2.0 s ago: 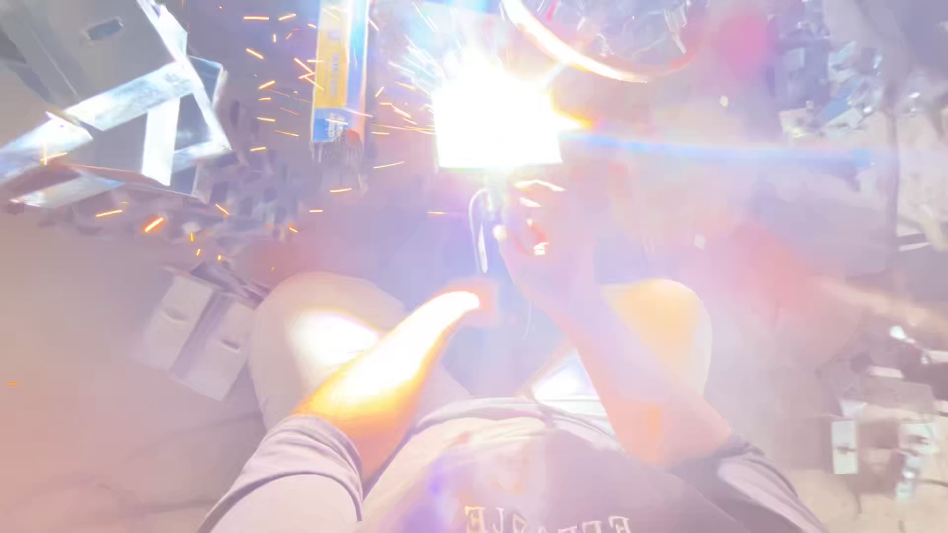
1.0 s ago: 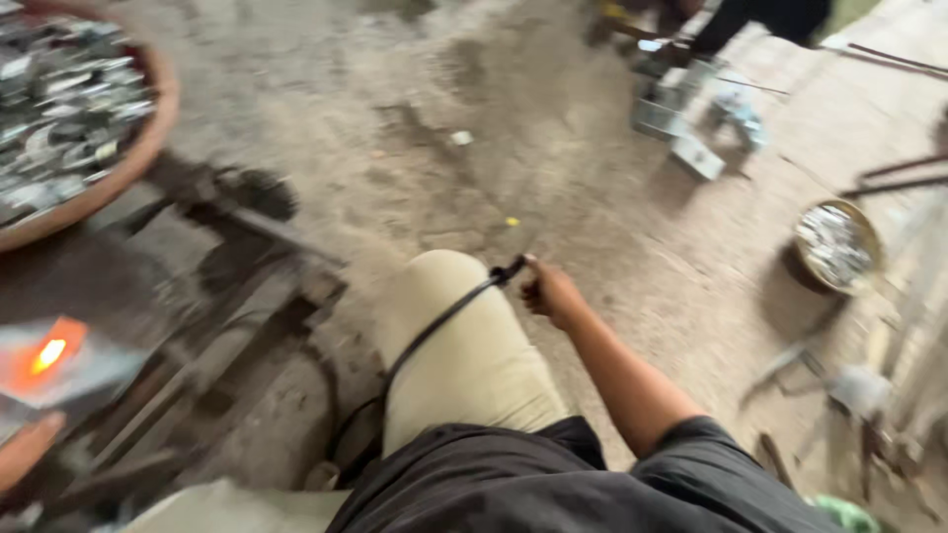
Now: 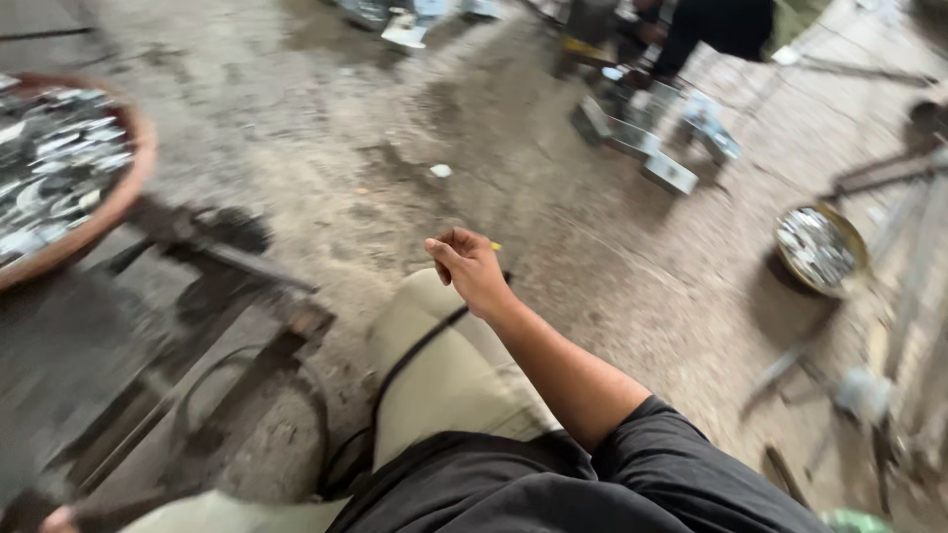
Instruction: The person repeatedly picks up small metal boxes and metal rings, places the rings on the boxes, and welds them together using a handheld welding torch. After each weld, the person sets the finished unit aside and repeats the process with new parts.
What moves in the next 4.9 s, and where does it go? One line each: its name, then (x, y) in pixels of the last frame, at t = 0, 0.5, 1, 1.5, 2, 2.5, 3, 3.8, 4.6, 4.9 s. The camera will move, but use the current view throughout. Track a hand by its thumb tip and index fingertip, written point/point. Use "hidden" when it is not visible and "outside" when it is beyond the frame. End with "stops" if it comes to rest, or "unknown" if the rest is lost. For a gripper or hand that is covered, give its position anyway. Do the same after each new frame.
slotted galvanized metal box: outside outside outside outside outside (105, 423) (144, 379) (85, 428) (76, 455) (75, 456)
shiny metal ring fitting: hidden hidden hidden hidden hidden hidden hidden (100, 350) (80, 411) (85, 407)
metal-handled hammer: (230, 258) (230, 258) (230, 258) (230, 258) (230, 258) (230, 258) (230, 258) (230, 258) (226, 251) (185, 277)
right hand: (433, 244)/(436, 256) (265, 327)/(265, 326) (179, 386)/(183, 385) (179, 337)/(181, 339) (186, 331)/(189, 337) (177, 387)/(162, 354) (155, 412)/(134, 362) (154, 361)/(143, 345) (259, 282)/(266, 265) (233, 311)/(241, 303)

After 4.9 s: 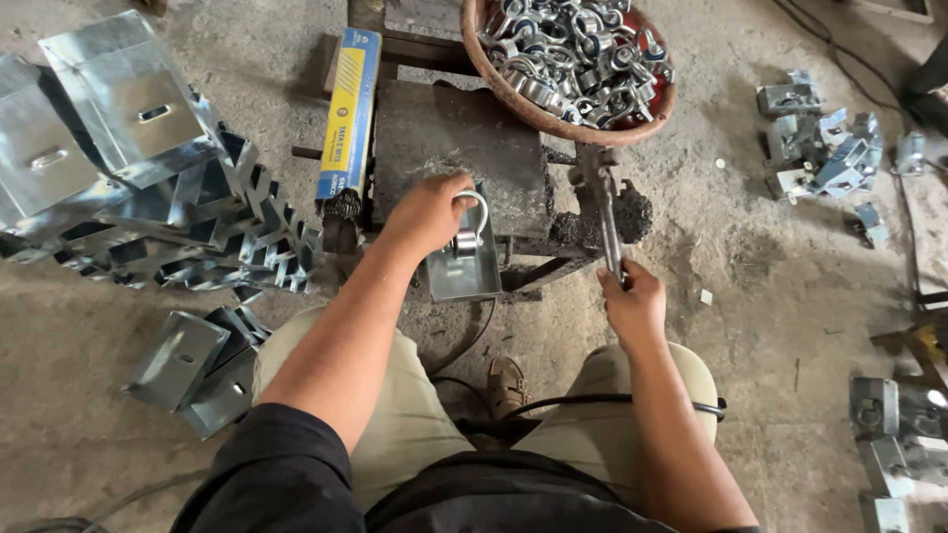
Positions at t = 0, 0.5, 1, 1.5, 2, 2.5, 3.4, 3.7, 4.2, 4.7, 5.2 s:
slotted galvanized metal box: (462, 252) (463, 243) (467, 238) (464, 248) (469, 248) (477, 171) stops
shiny metal ring fitting: (468, 221) (463, 210) (462, 213) (458, 208) (459, 233) (475, 164) (477, 161) (475, 162) (474, 163) (472, 162) hidden
metal-handled hammer: (609, 222) (629, 221) (656, 219) (505, 276) (605, 224) (604, 219) (605, 236) stops
black welding electrode holder with cable: (720, 409) (720, 409) (720, 409) (720, 409) (720, 409) (720, 409) (725, 362) (755, 238) (568, 227) (555, 232) (547, 231)
left hand: (472, 198)/(468, 191) (462, 188)/(461, 173) (458, 192)/(454, 173) (450, 192)/(445, 173) (449, 180)/(448, 181) (474, 240)/(471, 223) (465, 154)/(461, 145) (459, 152)/(460, 145) (461, 157)/(459, 154) (464, 157)/(459, 156) (455, 161)/(459, 154)
right hand: (602, 271)/(606, 270) (919, 401)/(915, 371) (676, 329)/(668, 328) (543, 329)/(540, 323) (631, 275)/(637, 253) (609, 269)/(627, 238) (724, 359)/(747, 350) (782, 263)/(734, 245) (537, 254)/(570, 218) (528, 264)/(556, 226) (521, 266)/(553, 224)

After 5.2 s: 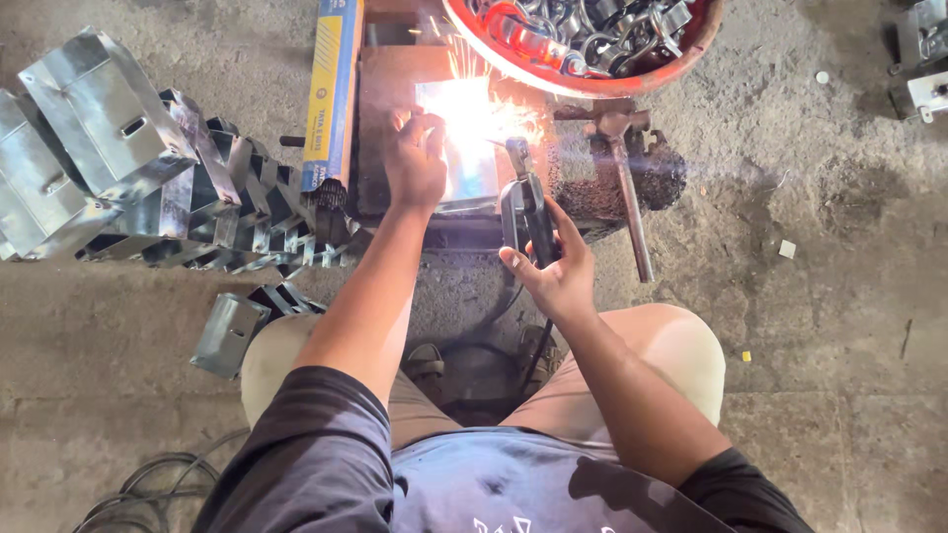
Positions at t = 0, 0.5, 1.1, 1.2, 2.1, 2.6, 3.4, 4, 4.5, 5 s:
slotted galvanized metal box: (461, 141) (464, 143) (463, 143) (463, 143) (468, 145) (446, 150) (467, 167) (459, 172) (477, 174) (439, 169)
shiny metal ring fitting: hidden hidden hidden hidden (465, 138) (475, 155) (468, 162) (460, 164) (469, 166) (443, 189)
black welding electrode holder with cable: (526, 212) (527, 213) (526, 214) (525, 214) (602, 192) (632, 204) (597, 201) (562, 222) (668, 240) (743, 394)
left hand: (437, 132)/(439, 125) (438, 131)/(440, 125) (435, 134)/(441, 123) (439, 132)/(440, 122) (467, 162)/(410, 140) (427, 183)/(418, 169) (429, 218)/(405, 134) (405, 230)/(390, 135) (469, 212)/(464, 103) (513, 195)/(532, 120)
right hand: (502, 251)/(544, 197) (503, 251)/(544, 198) (502, 253)/(543, 199) (502, 253)/(543, 199) (579, 218)/(603, 168) (612, 223)/(632, 173) (571, 225)/(603, 182) (536, 259)/(572, 208) (677, 239)/(634, 236) (765, 395)/(734, 402)

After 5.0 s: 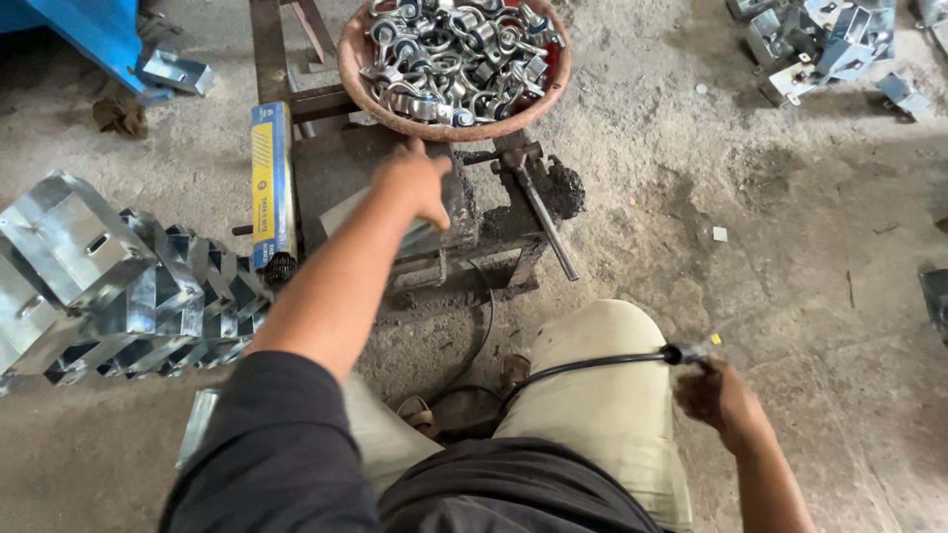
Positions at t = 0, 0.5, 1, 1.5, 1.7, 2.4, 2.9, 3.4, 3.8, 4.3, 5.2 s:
slotted galvanized metal box: (370, 222) (352, 236) (353, 213) (353, 213) (353, 212) (351, 212) (349, 212) (387, 202) (373, 214) stops
shiny metal ring fitting: (375, 236) (357, 259) (381, 212) (381, 212) (382, 213) (380, 211) (390, 201) (400, 192) (369, 208) stops
metal-handled hammer: (541, 212) (541, 212) (527, 215) (439, 250) (420, 206) (398, 210) (401, 241) (537, 212) (531, 203) (541, 227) (541, 227)
black welding electrode holder with cable: (686, 357) (687, 361) (687, 361) (687, 361) (687, 361) (687, 361) (687, 361) (687, 361) (687, 361) (687, 361) (485, 249)
left hand: (436, 229)/(440, 167) (367, 195)/(322, 205) (323, 171)/(329, 190) (323, 172)/(331, 195) (324, 171)/(329, 194) (322, 167)/(327, 192) (318, 167)/(325, 193) (328, 173)/(341, 184) (333, 263)/(297, 207) (347, 265)/(320, 191) (341, 271)/(309, 209)
right hand: (711, 356)/(691, 371) (541, 235)/(571, 202) (532, 228)/(540, 212) (464, 266)/(473, 281) (445, 243)/(462, 242) (429, 239)/(436, 234) (427, 262)/(439, 242) (549, 245)/(553, 215) (536, 239)/(548, 208) (696, 319)/(735, 310) (489, 235)/(493, 219)

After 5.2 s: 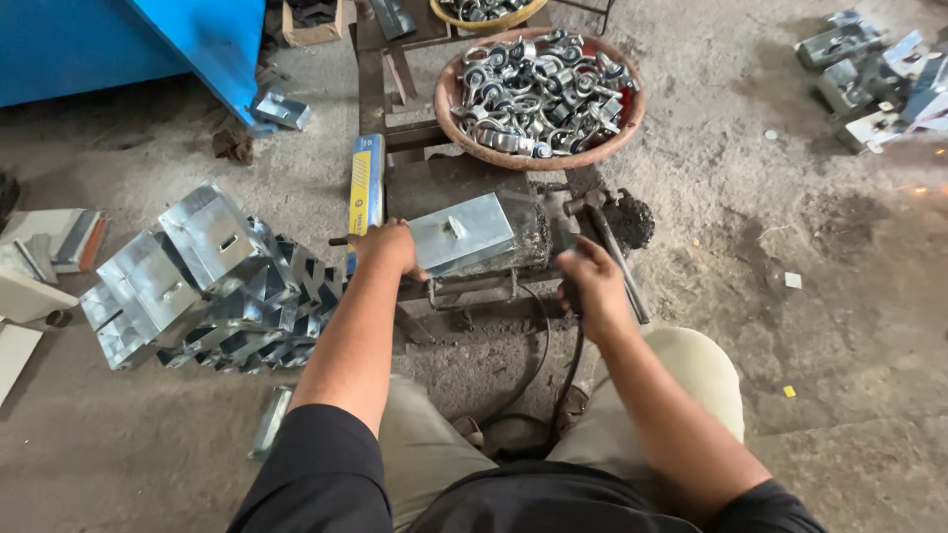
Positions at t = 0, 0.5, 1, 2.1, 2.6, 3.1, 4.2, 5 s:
black welding electrode holder with cable: (569, 266) (520, 261) (522, 261) (523, 261) (558, 263) (443, 301) (409, 296) (410, 296)
left hand: (424, 284)/(400, 226) (420, 284)/(397, 239) (422, 285)/(400, 238) (423, 285)/(401, 246) (430, 276)/(397, 220) (502, 399)/(495, 381) (510, 400)/(503, 387) (511, 399)/(502, 374)
right hand: (571, 255)/(572, 242) (505, 300)/(529, 253) (510, 296)/(528, 255) (513, 294)/(528, 257) (569, 267)/(556, 251) (477, 329)/(472, 306) (454, 314)/(450, 292) (457, 312)/(453, 291)

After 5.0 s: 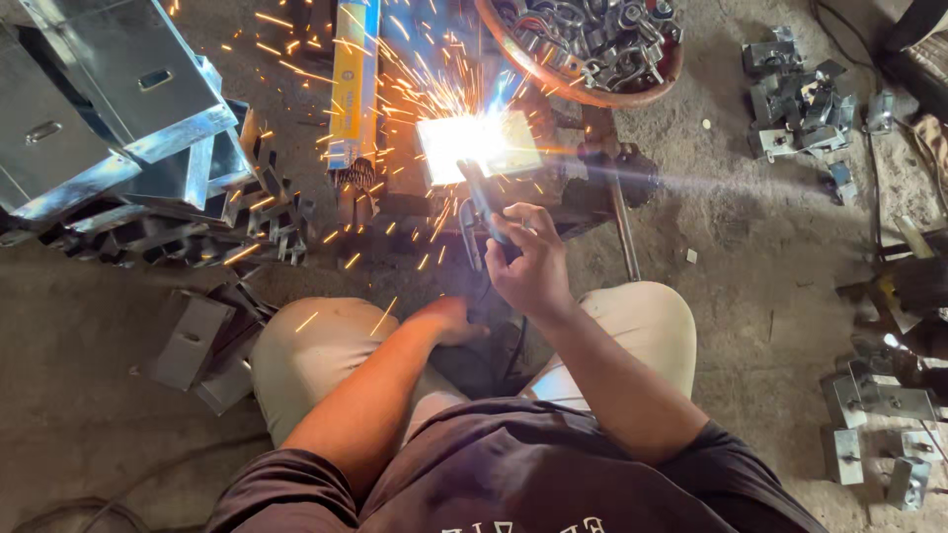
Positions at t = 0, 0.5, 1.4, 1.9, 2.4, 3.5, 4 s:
slotted galvanized metal box: (478, 148) (478, 148) (500, 175) outside hidden hidden hidden
shiny metal ring fitting: (475, 146) (475, 146) (558, 164) outside hidden hidden hidden
black welding electrode holder with cable: (480, 216) (553, 192) (715, 371) (725, 375) (725, 375) hidden hidden
left hand: (484, 336)/(471, 309) (486, 330)/(479, 304) (563, 236)/(582, 161) (929, 393)/outside (558, 279)/(549, 237) (281, 349)/(257, 338) (230, 332)/(212, 327)
right hand: (491, 242)/(494, 217) (558, 223)/(568, 190) (715, 374)/(688, 388) (709, 389)/(698, 396) (755, 340)/(747, 340) (563, 246)/(562, 244) (577, 244)/(576, 242)

